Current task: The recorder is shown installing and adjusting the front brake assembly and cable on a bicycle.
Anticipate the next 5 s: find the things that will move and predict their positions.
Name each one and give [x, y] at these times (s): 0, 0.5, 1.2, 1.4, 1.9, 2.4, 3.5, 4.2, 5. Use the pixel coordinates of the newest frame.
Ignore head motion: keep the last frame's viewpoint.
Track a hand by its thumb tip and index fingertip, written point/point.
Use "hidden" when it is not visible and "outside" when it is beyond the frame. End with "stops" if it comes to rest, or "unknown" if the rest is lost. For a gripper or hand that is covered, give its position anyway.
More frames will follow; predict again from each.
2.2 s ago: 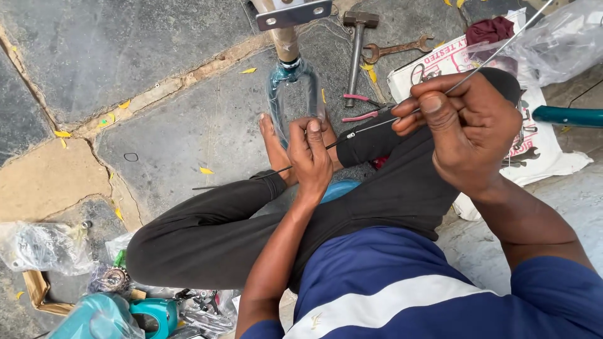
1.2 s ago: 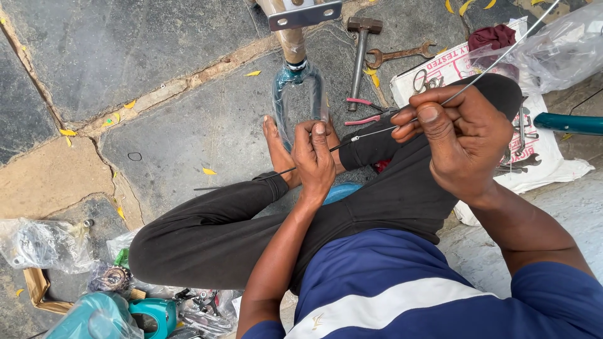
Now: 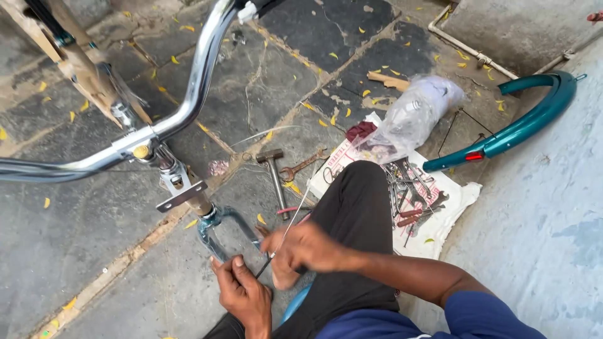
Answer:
black brake cable housing: [261, 271] [252, 282] [215, 262] [218, 265] [198, 315] [194, 319] [227, 191] [200, 216] [267, 174]
silver inner brake wire: [300, 207] [298, 162] [232, 201] [201, 184] [221, 195] [200, 208] [0, 178] outside hidden
left hand: [236, 261]/[239, 260] [222, 276]/[228, 276] [183, 256]/[188, 257] [183, 256]/[189, 256] [174, 249]/[187, 250] [168, 243]/[184, 245] [17, 196]/[54, 160] [166, 250]/[187, 231] [276, 217]/[279, 214]
right hand: [283, 238]/[269, 241] [279, 231]/[264, 240] [226, 222]/[220, 231] [200, 195]/[194, 208] [217, 202]/[216, 208] [192, 200]/[198, 206] [248, 204]/[226, 183] outside [305, 168]/[296, 159]

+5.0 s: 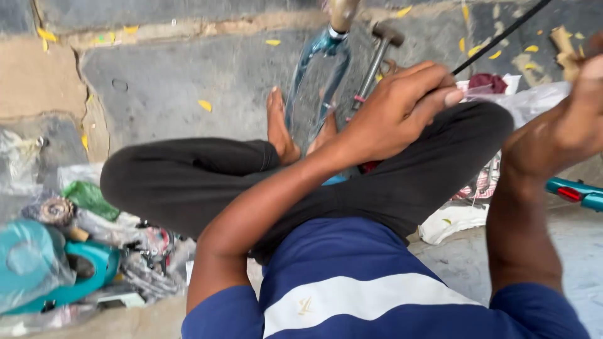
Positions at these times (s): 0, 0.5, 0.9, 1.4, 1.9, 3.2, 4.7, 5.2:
black brake cable housing: [499, 38] [412, 155] [463, 114] hidden hidden [472, 132] [416, 132] [438, 131]
silver inner brake wire: hidden hidden [375, 138] [374, 150] [378, 155] [385, 142] [263, 155] [264, 158]
left hand: [455, 95]/[446, 98] [387, 99]/[387, 103] [278, 148]/[281, 141] [264, 152]/[268, 147] [260, 152]/[263, 146] [257, 150]/[256, 138] [310, 161]/[304, 156] [339, 171]/[341, 155]
right hand: [535, 67]/[528, 50] [362, 150]/[357, 146] [442, 118]/[428, 125] [452, 142]/[436, 145] [456, 146]/[439, 149] [453, 136]/[437, 139] [353, 167]/[350, 156] [355, 177]/[352, 161]

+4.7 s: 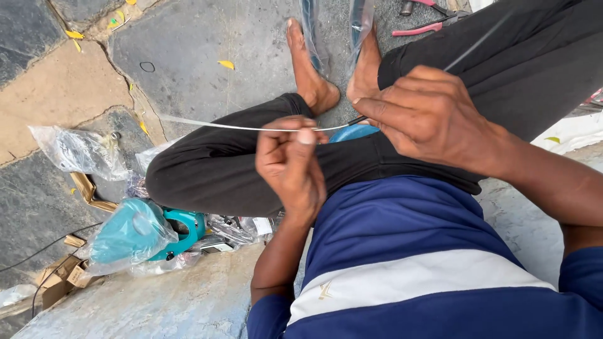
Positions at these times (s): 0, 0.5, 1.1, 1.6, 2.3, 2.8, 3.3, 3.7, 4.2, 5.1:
black brake cable housing: [466, 54] [505, 53] [509, 51] [510, 51] [509, 55] hidden hidden hidden [405, 4] [405, 4]
silver inner brake wire: [250, 129] [236, 149] [257, 143] [256, 143] [255, 147] [271, 151] [304, 92] [290, 84] stops
black caliper brake: hidden hidden hidden hidden hidden hidden [250, 217] [250, 217] [251, 210] [277, 212]
left hand: [301, 132]/[293, 126] [336, 145]/[329, 130] [338, 152]/[336, 146] [339, 155]/[338, 151] [339, 147]/[336, 146] [343, 129]/[335, 112] [144, 254]/[147, 260] [234, 220]/[230, 216] [265, 204]/[254, 201] [317, 194]/[314, 191]
right hand: [370, 119]/[361, 108] [370, 138]/[361, 118] [376, 146]/[356, 134] [373, 147]/[357, 136] [359, 147]/[348, 130] [367, 114]/[348, 87] [394, 69]/[388, 67] [374, 101]/[373, 89] [364, 114]/[363, 100] [306, 158]/[317, 148]

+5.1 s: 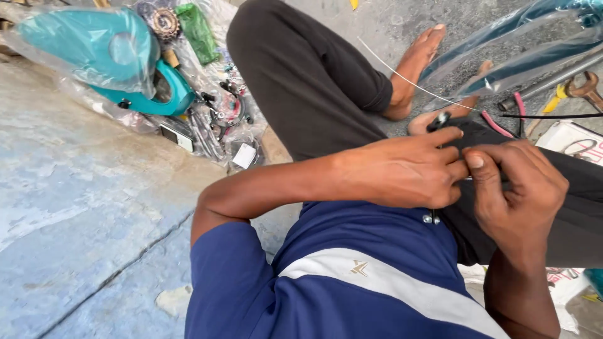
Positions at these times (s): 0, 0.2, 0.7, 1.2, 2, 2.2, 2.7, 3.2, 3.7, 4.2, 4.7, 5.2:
black caliper brake: [435, 169] [466, 155] [492, 124] [500, 127] [506, 129] [501, 128] [504, 131] [496, 130] [505, 137] [508, 139] [533, 148] [564, 183]
left hand: [436, 182]/[433, 178] [451, 181]/[454, 175] [476, 134]/[471, 133] [478, 138]/[469, 135] [472, 138]/[464, 133] [472, 137]/[463, 133] [467, 140]/[456, 136] [463, 129]/[458, 128] [466, 126]/[461, 130] [465, 123]/[465, 132] [465, 135]/[463, 126] [467, 188]/[494, 140]
right hand: [474, 151]/[479, 151] [499, 153]/[489, 166] [518, 144]/[491, 159] [505, 145]/[489, 152] [502, 141]/[483, 141] [493, 144]/[474, 146] [493, 145]/[477, 141] [500, 146]/[490, 141] [497, 147]/[488, 145] [495, 141]/[489, 139] [502, 141]/[487, 144] [511, 160]/[484, 171]

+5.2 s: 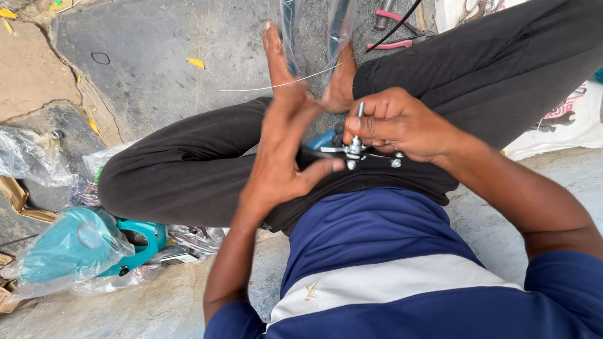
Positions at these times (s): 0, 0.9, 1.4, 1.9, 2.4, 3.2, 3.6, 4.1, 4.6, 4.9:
black caliper brake: [356, 151] [327, 38] [330, 27] [331, 24] [329, 27] [323, 13] [326, 26] [325, 12] [328, 5] [328, 3]
left hand: [343, 172]/[328, 122] [333, 51]/[335, 34] [336, 42]/[339, 31] [333, 39]/[338, 33] [335, 39]/[338, 31] [329, 29]/[337, 31] [335, 35]/[337, 33] [332, 21]/[338, 27] [342, 41]/outside [342, 41]/outside
right hand: [351, 126]/[349, 144] [394, 21]/[382, 29] [361, 32]/[361, 17] [348, 24]/[352, 9] [349, 22]/[351, 17] [345, 9]/[351, 15] [343, 12]/[353, 9] outside outside outside

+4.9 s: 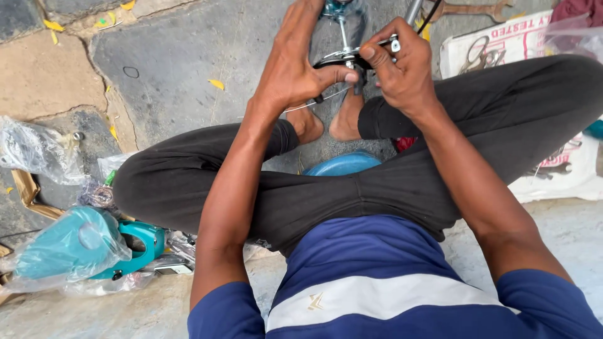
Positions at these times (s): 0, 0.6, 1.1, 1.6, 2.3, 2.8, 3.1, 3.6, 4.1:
black caliper brake: [348, 56] [381, 47] [356, 79] [360, 89] [357, 69] [350, 59] [350, 66] [340, 61] [343, 65]
left hand: [356, 87]/outside [314, 82]/[289, 55] [362, 104]/[327, 13] [371, 99]/[347, 17] [366, 91]/[351, 25] [361, 89]/[342, 14] [360, 95]/[342, 27] [355, 85]/[314, 0] [354, 94]/[341, 28]
right hand: [362, 47]/[374, 46] [394, 51]/[408, 54] [378, 67]/[390, 66] [382, 76]/[392, 74] [393, 77]/[403, 73] [455, 4]/outside outside [367, 2]/[353, 2] outside

